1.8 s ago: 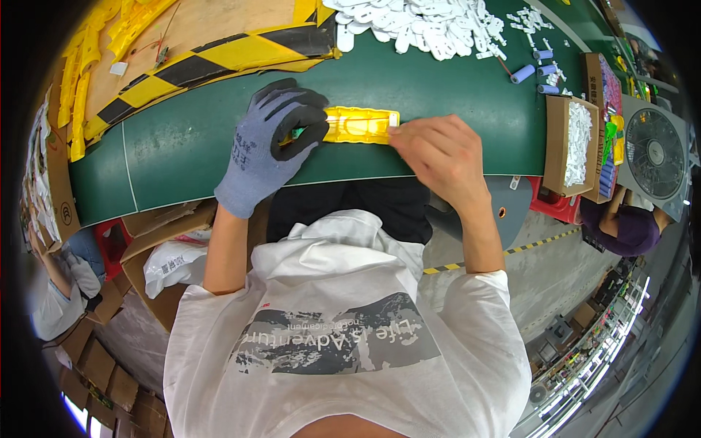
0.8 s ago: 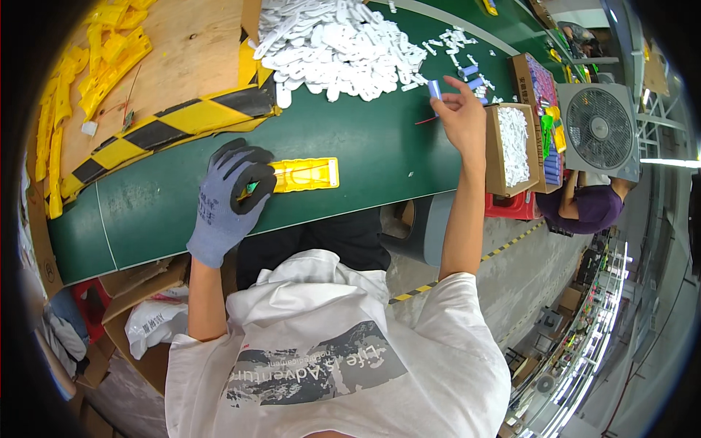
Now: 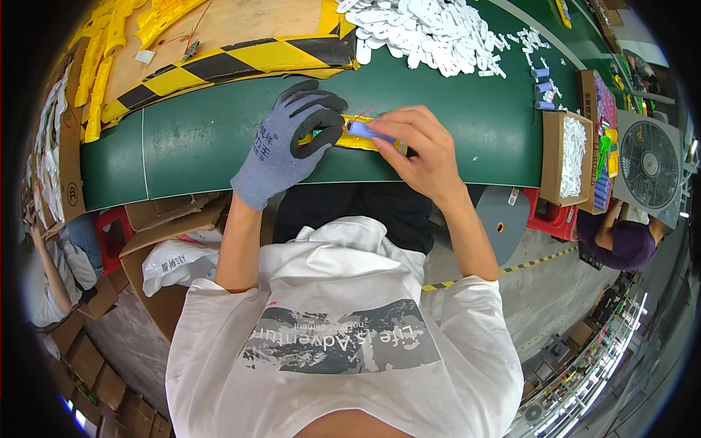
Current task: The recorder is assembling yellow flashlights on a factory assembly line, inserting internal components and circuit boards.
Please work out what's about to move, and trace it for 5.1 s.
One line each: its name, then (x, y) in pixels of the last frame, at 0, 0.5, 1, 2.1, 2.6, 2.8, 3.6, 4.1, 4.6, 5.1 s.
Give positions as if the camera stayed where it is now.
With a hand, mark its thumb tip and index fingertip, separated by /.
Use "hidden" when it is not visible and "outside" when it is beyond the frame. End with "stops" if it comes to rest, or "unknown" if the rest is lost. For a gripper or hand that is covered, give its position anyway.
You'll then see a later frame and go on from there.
yellow flashlight housing with circuit board: (350, 134) (346, 129) (346, 103) (328, 120) (338, 127) (341, 127) (349, 127) (348, 128) (389, 116) outside
purple battery with wires: (370, 131) (365, 131) (385, 120) (346, 151) (358, 161) hidden hidden hidden (417, 154) outside
white oval plastic piece: hidden hidden hidden (443, 30) (374, 117) (375, 118) (372, 111) (370, 113) (418, 110) hidden
blue and black work glove: (288, 140) (280, 139) (310, 161) (298, 149) (306, 154) (312, 150) (319, 153) (318, 155) (343, 144) (311, 158)
left hand: (332, 136)/(336, 121) (323, 126)/(332, 97) (355, 137)/(304, 81) (342, 101)/(341, 80) (355, 109)/(356, 96) (354, 108)/(354, 92) (360, 111)/(360, 98) (358, 111)/(359, 100) (390, 113)/(381, 79) (346, 136)/(333, 119)
right hand: (378, 140)/(376, 128) (371, 147)/(365, 132) (361, 141)/(391, 110) (436, 41)/(441, 25) (376, 122)/(377, 99) (374, 126)/(376, 101) (371, 131)/(373, 99) (370, 131)/(370, 99) (393, 163)/(429, 104) outside

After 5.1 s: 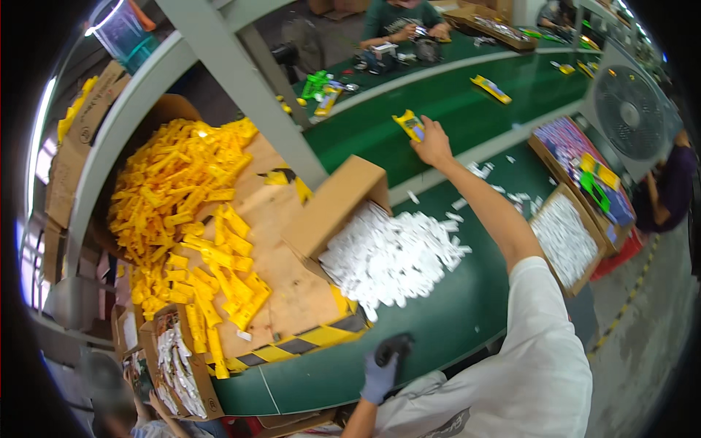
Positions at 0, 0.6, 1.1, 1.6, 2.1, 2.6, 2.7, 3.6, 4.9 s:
purple battery with wires: (418, 132) (392, 130) hidden hidden hidden hidden hidden hidden hidden
blue and black work glove: (384, 367) (387, 353) (415, 339) (331, 368) (284, 275) stops
green circuit board with wires and white plug: (276, 336) (276, 336) (276, 336) (276, 336) (276, 336) (276, 336) (273, 339) (356, 371) (409, 355)
yellow flashlight housing: hidden hidden hidden hidden hidden hidden hidden (214, 267) (366, 386)
left hand: (395, 352)/(383, 344) (389, 342)/(383, 329) (412, 336)/(417, 320) outside/(331, 421) (285, 379)/(272, 370) (253, 328)/(234, 318) (248, 328)/(229, 319) (229, 270)/(222, 276) (377, 369)/(369, 362)
right hand: (415, 142)/(426, 116) (414, 174)/(407, 173) (391, 308)/(406, 313) (272, 337)/(293, 331) (287, 299)/(289, 280) (366, 365)/(365, 360) (364, 361)/(363, 357) (349, 366)/(350, 354) (398, 355)/(404, 346)

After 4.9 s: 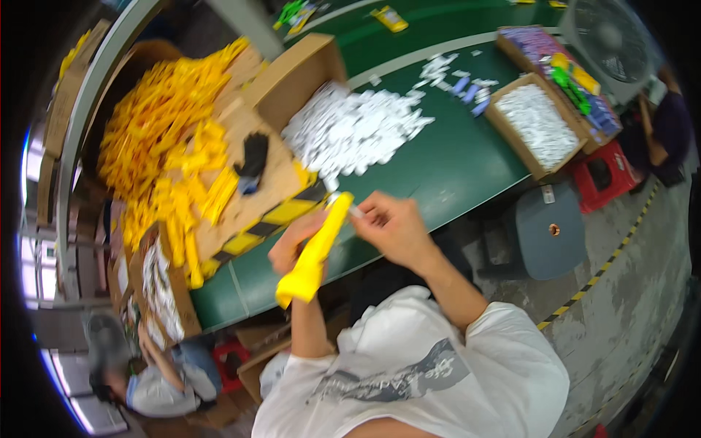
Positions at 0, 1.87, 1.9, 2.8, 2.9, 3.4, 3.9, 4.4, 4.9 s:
green circuit board with wires and white plug: (361, 215) (406, 278) (405, 279) (356, 206) (359, 206) (356, 210) (360, 212) (369, 218) (363, 213)
yellow flashlight housing: (315, 252) (301, 199) (305, 198) (364, 220) (366, 221) (366, 225) stops
left hand: (327, 230)/(317, 222) (316, 202)/(291, 183) (320, 200)/(295, 181) (347, 214)/(359, 197) (348, 213)/(362, 196) (355, 213)/(363, 201) (352, 214)/(358, 199) (353, 226)/(362, 211) (349, 220)/(361, 204)
right hand: (352, 221)/(360, 213) (406, 289)/(401, 273) (405, 289)/(401, 273) (359, 195)/(367, 197) (361, 195)/(371, 196) (376, 189)/(383, 197) (370, 207)/(378, 215) (377, 217)/(382, 226) (373, 210)/(379, 218)

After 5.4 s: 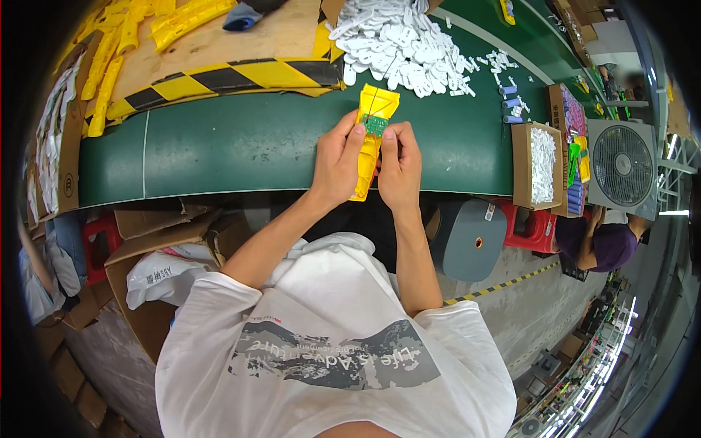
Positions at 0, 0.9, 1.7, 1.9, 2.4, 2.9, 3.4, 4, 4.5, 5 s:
green circuit board with wires and white plug: (375, 126) (357, 118) (353, 121) (350, 121) (351, 123) (346, 116) (347, 118) (342, 116) stops
yellow flashlight housing: (370, 142) (355, 138) (352, 138) (350, 137) (350, 140) (347, 135) (347, 135) (342, 133) stops
white oval plastic piece: hidden (396, 75) (377, 131) (370, 128) (366, 122) (362, 115) (365, 115) (359, 115) stops
left hand: (357, 125)/(372, 117) (364, 116)/(364, 109) (361, 119)/(362, 114) (356, 119)/(357, 114) (353, 119)/(354, 116) (351, 113)/(347, 106) (354, 115)/(352, 110) (348, 111)/(343, 106) stops
right hand: (385, 129)/(379, 141) (392, 80)/(400, 69) (371, 134)/(373, 123) (369, 133)/(372, 109) (364, 137)/(367, 113) (361, 127)/(364, 107) (365, 126)/(365, 108) (361, 127)/(362, 108) (359, 127)/(359, 109) (358, 128)/(359, 112)

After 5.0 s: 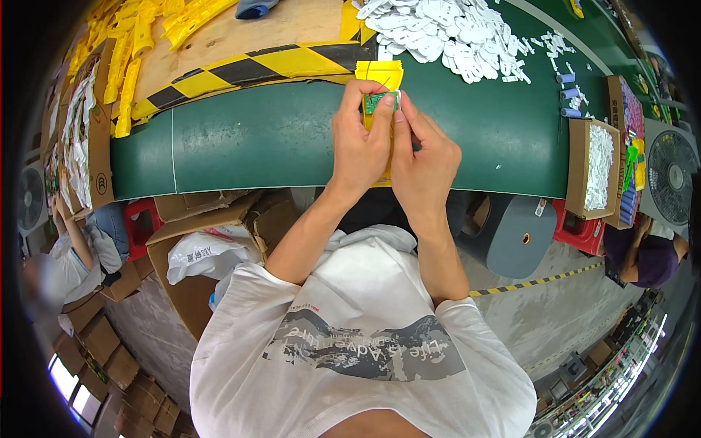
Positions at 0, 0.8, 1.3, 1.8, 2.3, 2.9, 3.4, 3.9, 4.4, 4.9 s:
green circuit board with wires and white plug: (381, 103) (390, 89) (376, 113) hidden hidden (366, 112) (367, 114) (372, 126) (372, 124) (367, 123)
yellow flashlight housing: (379, 120) (392, 106) (391, 120) (410, 130) (409, 129) (394, 125) (395, 123) (398, 131) (395, 126) (382, 126)
purple battery with wires: (570, 93) (570, 93) (570, 93) (570, 93) (570, 93) (570, 93) (558, 78) (415, 119) (415, 127) (396, 123)
left hand: (390, 98)/(383, 94) (378, 99)/(324, 58) (361, 112)/(369, 90) (399, 133)/(399, 119) (401, 127)/(400, 119) (369, 125)/(366, 121) (371, 123)/(368, 119) (382, 124)/(378, 120) (381, 124)/(380, 118) (372, 125)/(377, 110)
right hand: (400, 118)/(400, 99) (389, 153)/(414, 104) (415, 146)/(421, 110) (416, 146)/(425, 115) (418, 150)/(423, 118) (471, 111)/(478, 94) (565, 88)/(562, 79) (419, 129)/(428, 112) (425, 139)/(422, 125) (402, 137)/(404, 125)

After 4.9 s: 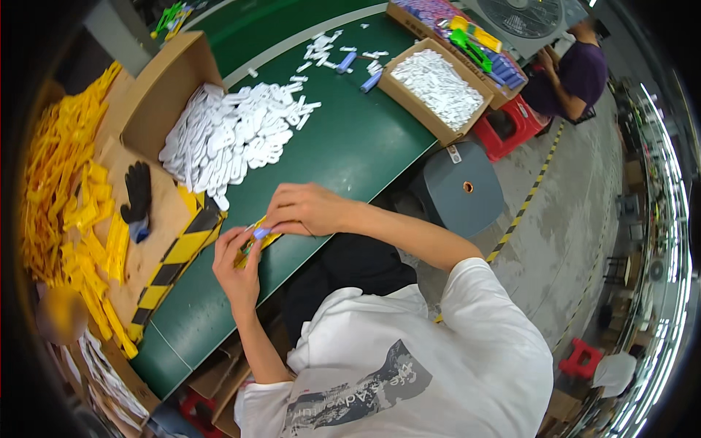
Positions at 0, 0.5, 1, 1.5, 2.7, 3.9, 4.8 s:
green circuit board with wires and white plug: (252, 245) (250, 246) (252, 245) (254, 247) (251, 240) (261, 241) (264, 238)
yellow flashlight housing: (261, 240) (267, 230) (271, 231) (272, 231) (266, 233) (272, 234) (274, 237)
purple battery with wires: (264, 231) (273, 224) (276, 225) (278, 225) (279, 222) (284, 224) (291, 231)
small white plastic clip: hidden hidden (441, 94) (383, 120) (337, 251) (308, 205) hidden
left hand: (257, 243)/(250, 232) (257, 240)/(251, 232) (263, 241)/(254, 232) (264, 242)/(255, 234) (326, 259)/(324, 249) (269, 249)/(253, 232) (267, 248)/(239, 220)
right hand: (278, 234)/(271, 227) (358, 132)/(358, 114) (438, 100)/(441, 94) (381, 124)/(382, 114) (343, 247)/(341, 245) (323, 208)/(312, 202) (301, 245)/(278, 220)

